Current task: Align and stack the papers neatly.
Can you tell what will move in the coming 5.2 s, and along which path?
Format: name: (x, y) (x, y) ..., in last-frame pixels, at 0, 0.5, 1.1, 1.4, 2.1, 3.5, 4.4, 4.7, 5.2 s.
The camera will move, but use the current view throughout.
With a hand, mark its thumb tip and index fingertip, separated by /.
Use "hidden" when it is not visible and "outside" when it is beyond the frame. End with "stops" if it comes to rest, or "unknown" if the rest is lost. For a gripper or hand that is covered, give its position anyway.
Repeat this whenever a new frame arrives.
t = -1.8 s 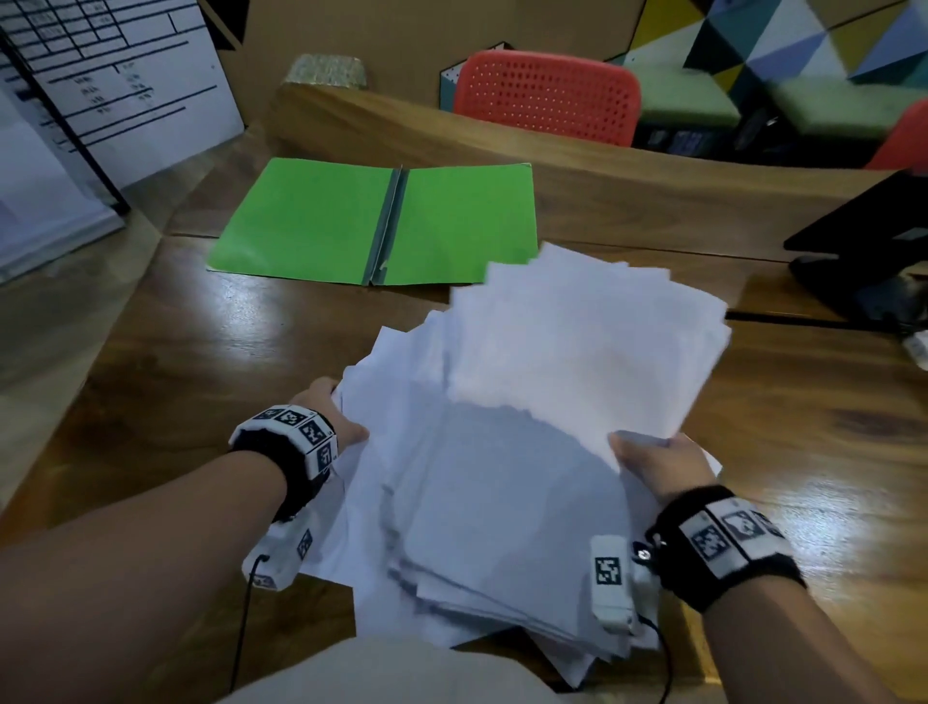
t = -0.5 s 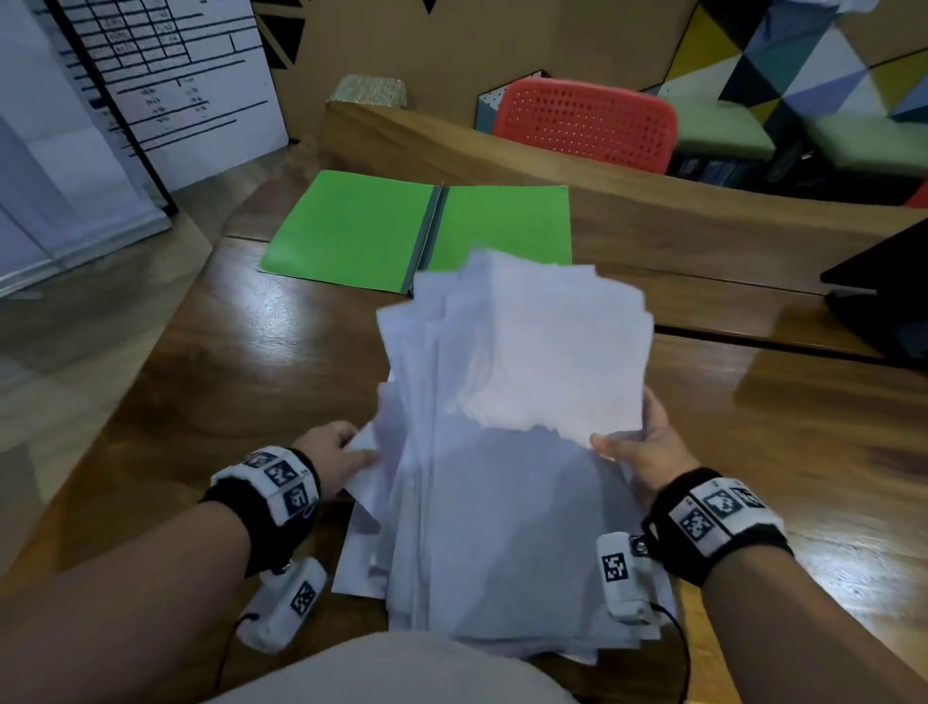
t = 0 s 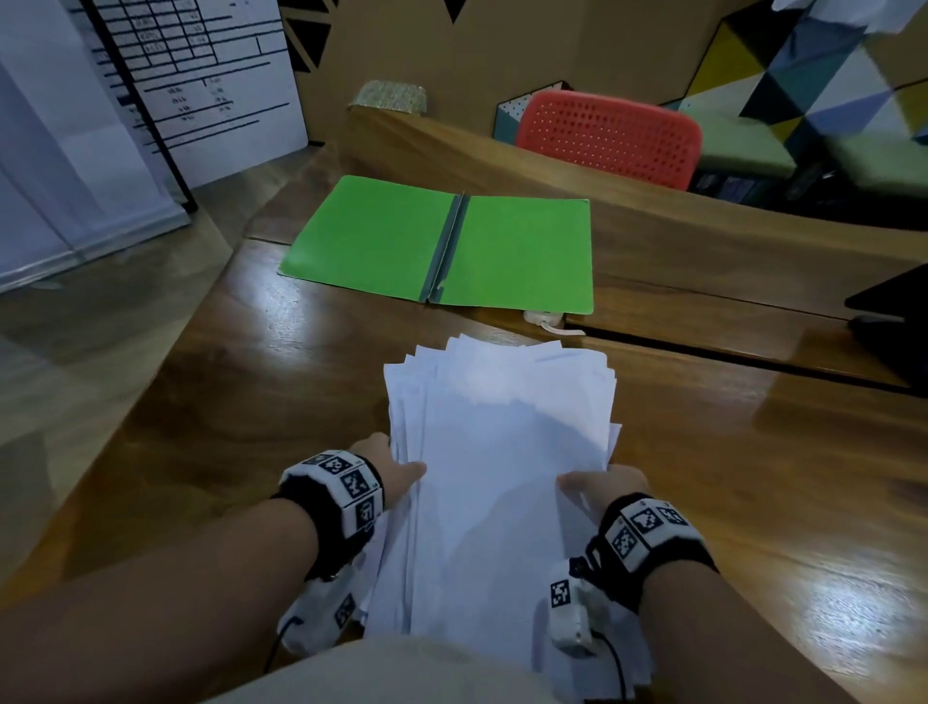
stack of white papers: (500, 494) (525, 435) (595, 204) (574, 312) (457, 297) (506, 354) (519, 298) (527, 220) (500, 324)
single white paper sheet: hidden hidden (538, 526) (538, 526) (583, 460) hidden hidden hidden hidden
left hand: (423, 463)/(389, 452) (474, 480)/(468, 427) (478, 286)/(454, 247) (469, 370)/(447, 341) (401, 295)/(379, 281) (420, 328)/(415, 314) (428, 325)/(426, 261) (419, 251)/(393, 202) (432, 284)/(422, 250)
right hand: (563, 483)/(585, 491) (577, 453)/(597, 455) (618, 309)/(644, 290) (609, 368)/(641, 352) (608, 474)/(669, 478) (593, 383)/(579, 367) (606, 351)/(620, 291) (611, 278)/(660, 231) (586, 306)/(636, 269)

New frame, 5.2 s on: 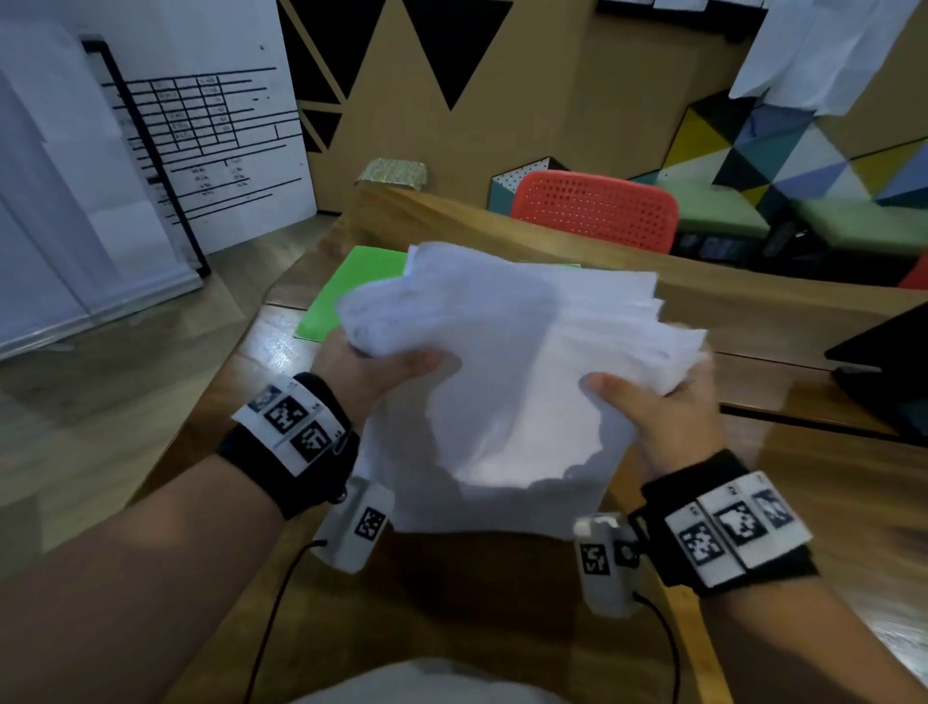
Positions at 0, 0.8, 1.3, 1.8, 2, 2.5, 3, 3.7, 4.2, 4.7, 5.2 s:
stack of white papers: (508, 385) (525, 389) (511, 391) (504, 396) (508, 380) (521, 409) (527, 409) (532, 407) (526, 409) stops
left hand: (449, 352)/(438, 322) (444, 290)/(440, 276) (437, 280)/(439, 227) (422, 287)/(393, 275) (413, 292)/(420, 284) (440, 303)/(423, 316) (437, 286)/(450, 303) (477, 350)/(445, 308) (443, 312)/(446, 311) (435, 294)/(437, 303) (471, 368)/(435, 333)
right hand: (582, 370)/(625, 333) (679, 333)/(695, 321) (646, 328)/(643, 322) (582, 369)/(600, 335) (595, 365)/(606, 339) (668, 335)/(657, 332) (665, 340)/(666, 329) (618, 347)/(669, 308) (662, 332)/(659, 333) (653, 322)/(645, 334) (608, 366)/(642, 335)

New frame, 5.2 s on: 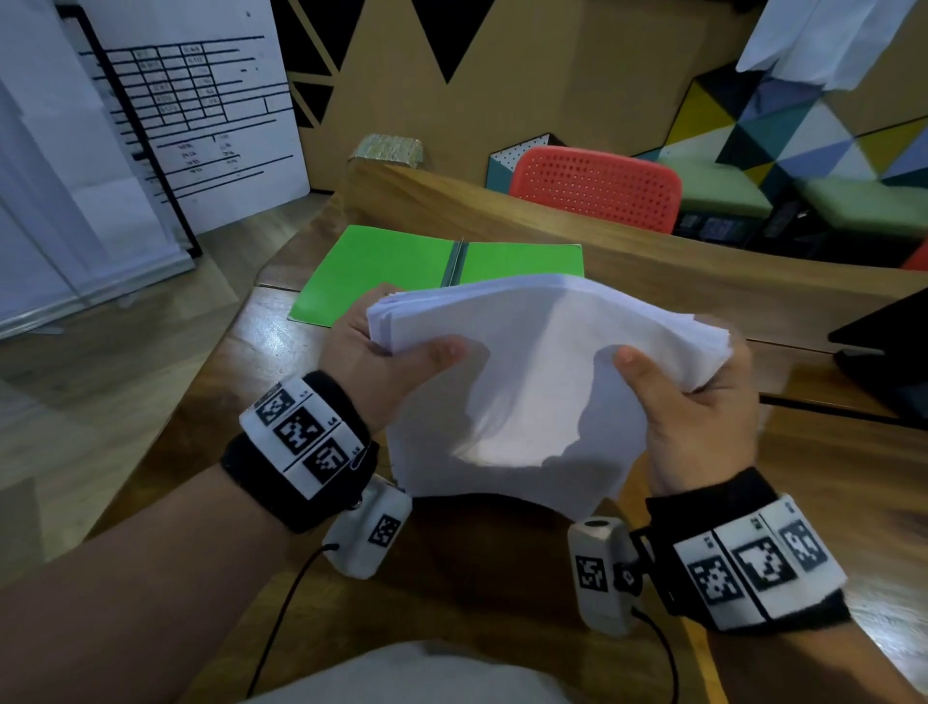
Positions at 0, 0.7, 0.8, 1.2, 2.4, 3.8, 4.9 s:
stack of white papers: (525, 389) (523, 400) (532, 386) (529, 405) (537, 402) (557, 378) (517, 391)
left hand: (472, 352)/(434, 315) (478, 352)/(462, 334) (471, 348)/(468, 328) (448, 304)/(458, 308) (492, 378)/(466, 363) (377, 341)/(385, 354) (417, 401)/(414, 384)
right hand: (615, 350)/(650, 318) (607, 347)/(637, 348) (609, 343)/(651, 346) (621, 350)/(671, 328) (633, 343)/(683, 313) (681, 370)/(688, 333) (601, 406)/(629, 383)

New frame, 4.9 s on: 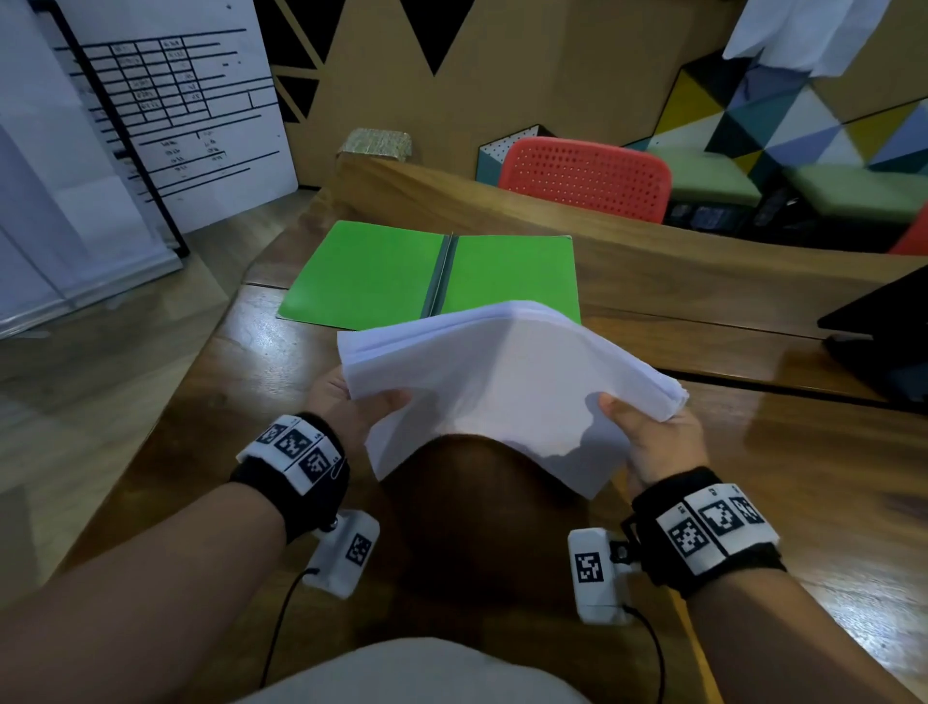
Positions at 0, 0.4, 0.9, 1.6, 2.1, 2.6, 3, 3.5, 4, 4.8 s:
stack of white papers: (508, 385) (496, 392) (500, 383) (494, 377) (496, 370) (490, 364) (497, 361) (496, 374) (495, 379) (501, 383)
left hand: (407, 397)/(404, 380) (388, 321)/(385, 318) (418, 353)/(410, 339) (386, 296)/(381, 296) (431, 343)/(390, 303) (379, 296)/(379, 302) (377, 287)/(385, 294) (414, 340)/(380, 325) (412, 342)/(390, 331) (504, 304)/(476, 308)
right hand: (593, 397)/(619, 374) (641, 349)/(634, 358) (610, 362)/(628, 345) (624, 329)/(621, 340) (585, 361)/(609, 343) (622, 319)/(603, 339) (623, 294)/(610, 316) (581, 355)/(610, 339) (580, 367)/(601, 352) (542, 338)/(561, 339)

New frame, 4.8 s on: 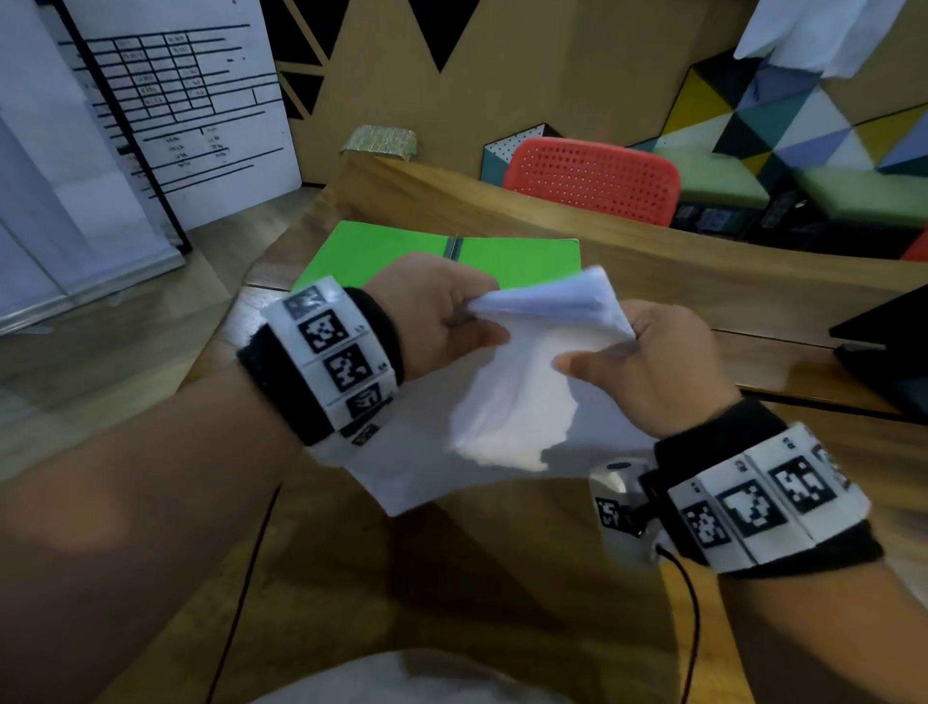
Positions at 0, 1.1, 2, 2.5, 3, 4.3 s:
stack of white papers: (508, 399) (512, 363) (518, 372) (519, 366) (516, 368) (502, 384)
left hand: (512, 318)/(483, 321) (425, 255)/(445, 262) (421, 274)/(443, 273) (447, 298)/(445, 297) (468, 342)/(452, 334) (424, 370)/(393, 348)
right hand: (551, 353)/(571, 354) (634, 283)/(636, 301) (639, 305)/(629, 314) (625, 304)/(622, 299) (584, 317)/(622, 314) (598, 382)/(611, 361)

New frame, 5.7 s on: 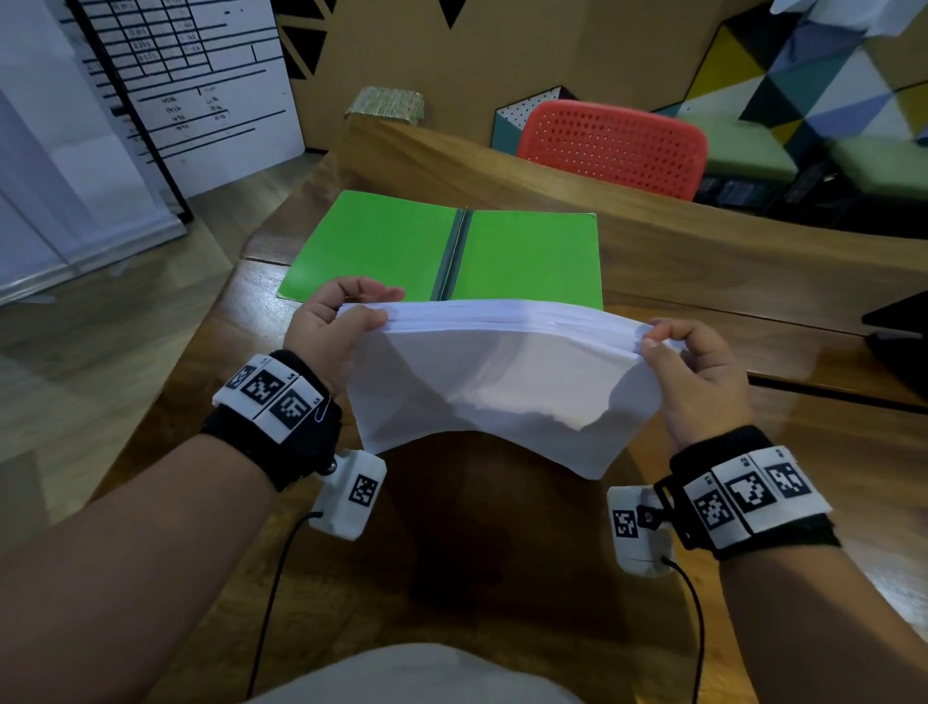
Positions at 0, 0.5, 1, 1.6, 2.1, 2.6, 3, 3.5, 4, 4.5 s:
stack of white papers: (505, 377) (503, 379) (502, 378) (501, 376) (506, 376) (507, 384) (511, 389) (530, 369) (540, 294) (532, 355)
left hand: (382, 313)/(382, 292) (385, 302)/(388, 295) (378, 298)/(372, 311) (375, 312)/(367, 291) (407, 356)/(384, 307) (424, 354)/(400, 340) (429, 347)/(380, 310) (546, 309)/(526, 301) (447, 270)/(431, 283) (458, 306)/(426, 217)
right hand: (639, 341)/(640, 343) (651, 331)/(641, 339) (642, 335)/(641, 340) (645, 339)/(676, 328) (607, 361)/(649, 330) (612, 368)/(643, 354) (612, 359)/(628, 355) (578, 298)/(597, 296) (672, 258)/(674, 240) (658, 312)/(712, 251)

